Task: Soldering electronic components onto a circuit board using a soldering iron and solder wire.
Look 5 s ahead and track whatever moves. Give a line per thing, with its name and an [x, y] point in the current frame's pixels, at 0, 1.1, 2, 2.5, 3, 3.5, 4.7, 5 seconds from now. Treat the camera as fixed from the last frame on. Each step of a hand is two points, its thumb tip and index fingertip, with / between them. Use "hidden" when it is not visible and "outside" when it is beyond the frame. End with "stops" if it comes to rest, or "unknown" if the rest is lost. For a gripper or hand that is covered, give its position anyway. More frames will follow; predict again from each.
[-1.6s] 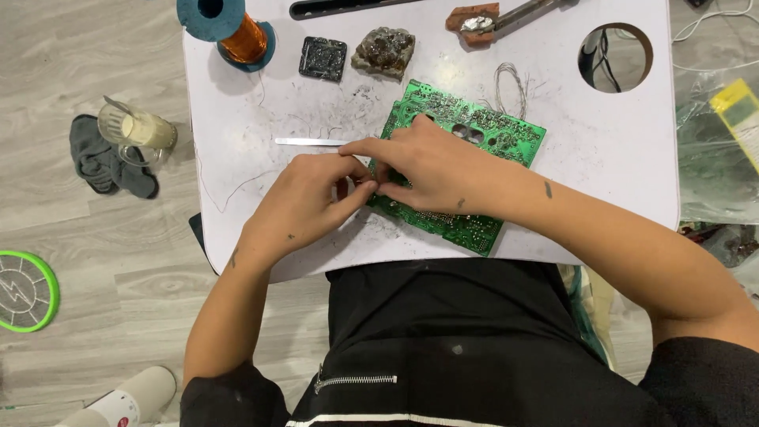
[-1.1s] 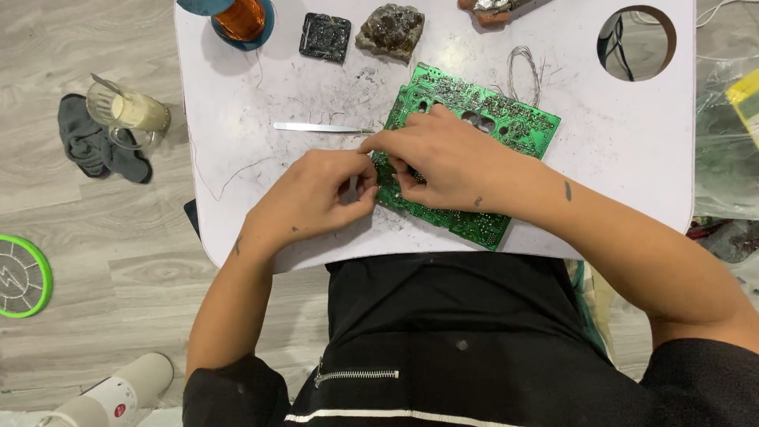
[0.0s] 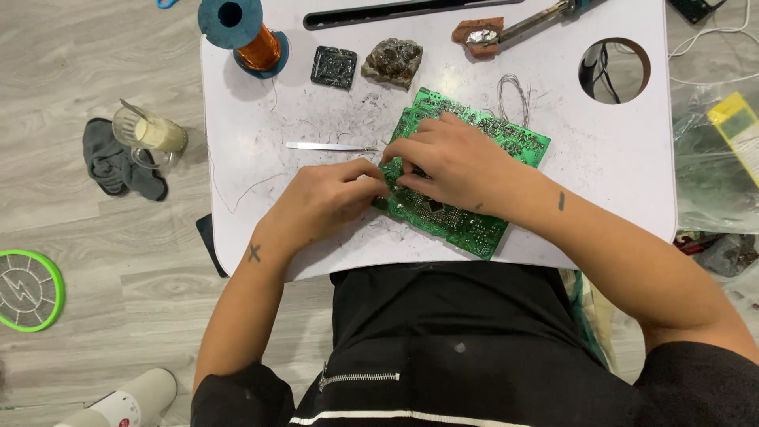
left hand: [369, 193]/[378, 194] [389, 183]/[385, 195] [385, 195]/[396, 189] [387, 199]/[394, 193] [389, 198]/[391, 183] [386, 186]/[390, 187] [395, 194]/[379, 202] [371, 188]/[386, 190]
right hand: [402, 177]/[396, 161] [442, 215]/[425, 155] [448, 211]/[419, 148] stops

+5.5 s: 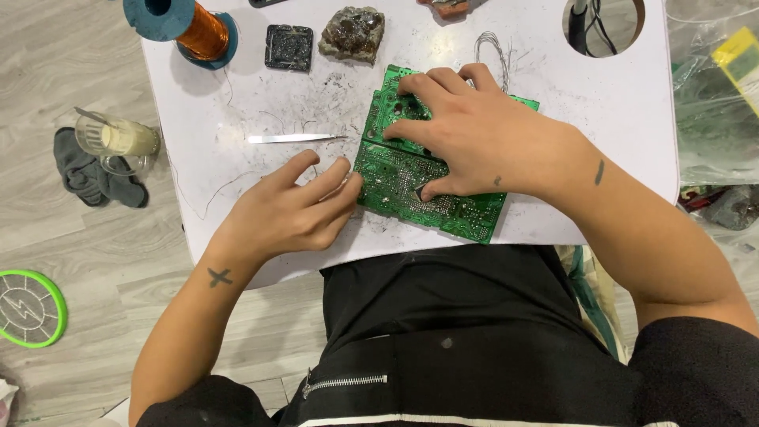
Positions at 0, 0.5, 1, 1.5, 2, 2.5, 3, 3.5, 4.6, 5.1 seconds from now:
left hand: [343, 181]/[344, 185] [362, 200]/[366, 207] [355, 193]/[364, 180] [352, 188]/[369, 180] [360, 180]/[357, 193] [344, 186]/[362, 181] [340, 187]/[358, 181] [336, 189]/[340, 193] [361, 220]/[364, 210] [372, 229]/[382, 218]

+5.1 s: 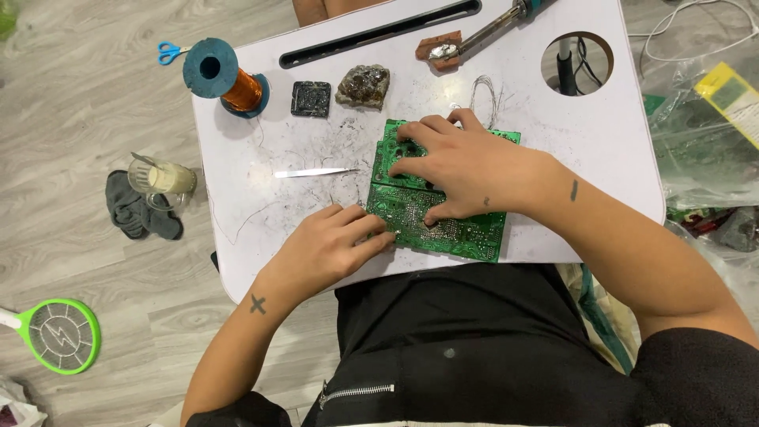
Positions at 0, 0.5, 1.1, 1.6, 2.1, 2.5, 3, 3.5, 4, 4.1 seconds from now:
left hand: [378, 244]/[386, 234] [370, 227]/[369, 228] [357, 222]/[368, 207] [352, 228]/[366, 223] [365, 226]/[369, 231] [353, 219]/[356, 198] [357, 226]/[370, 214] [369, 222]/[380, 216] [338, 221]/[357, 189] [344, 221]/[359, 201]

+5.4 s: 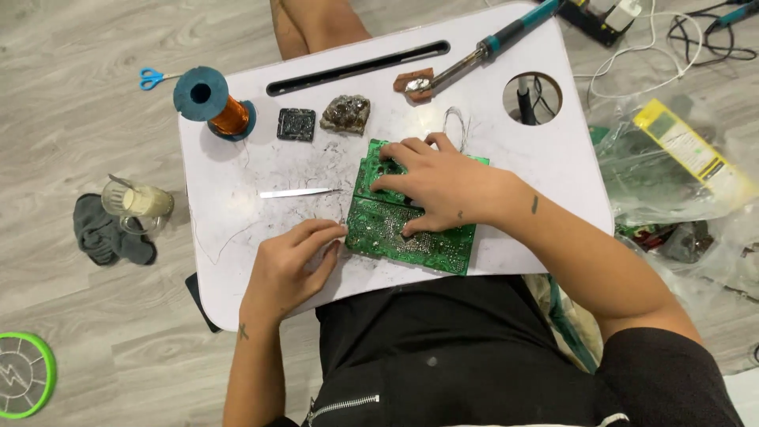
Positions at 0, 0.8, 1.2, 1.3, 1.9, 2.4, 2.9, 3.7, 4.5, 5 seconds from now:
left hand: [333, 240]/[347, 233] [347, 240]/[344, 254] [330, 231]/[348, 255] [320, 237]/[344, 238] [336, 243]/[352, 241] [338, 234]/[345, 245] [334, 239]/[342, 243] [338, 237]/[342, 233] [347, 243]/[355, 238] [344, 246]/[357, 236]

